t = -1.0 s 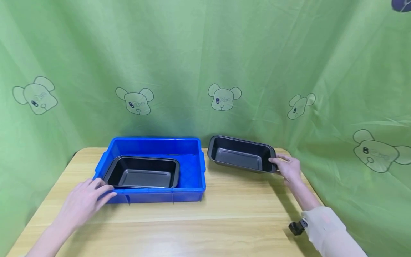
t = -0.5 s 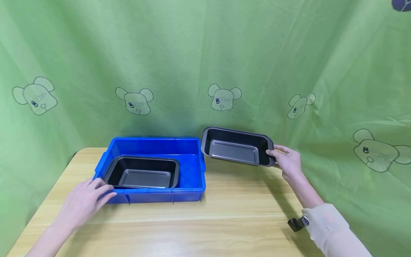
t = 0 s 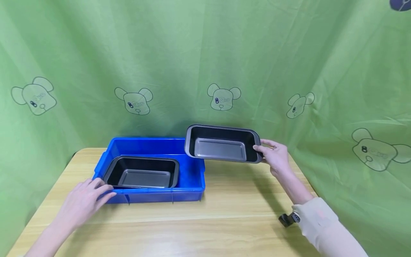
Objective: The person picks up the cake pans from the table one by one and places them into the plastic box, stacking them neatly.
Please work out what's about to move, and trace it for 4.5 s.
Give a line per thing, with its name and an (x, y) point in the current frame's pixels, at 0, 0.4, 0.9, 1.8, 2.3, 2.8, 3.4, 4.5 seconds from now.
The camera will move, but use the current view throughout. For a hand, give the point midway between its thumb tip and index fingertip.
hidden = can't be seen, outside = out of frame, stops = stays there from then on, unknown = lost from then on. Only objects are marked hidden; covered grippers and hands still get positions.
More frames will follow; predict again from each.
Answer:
black metal loaf pan: (223, 144) (210, 146) (193, 148) (171, 155) (161, 159) (155, 164) (148, 167) (143, 170)
right hand: (264, 144) (253, 144) (237, 144) (215, 149) (206, 151) (200, 153) (192, 157) (186, 163)

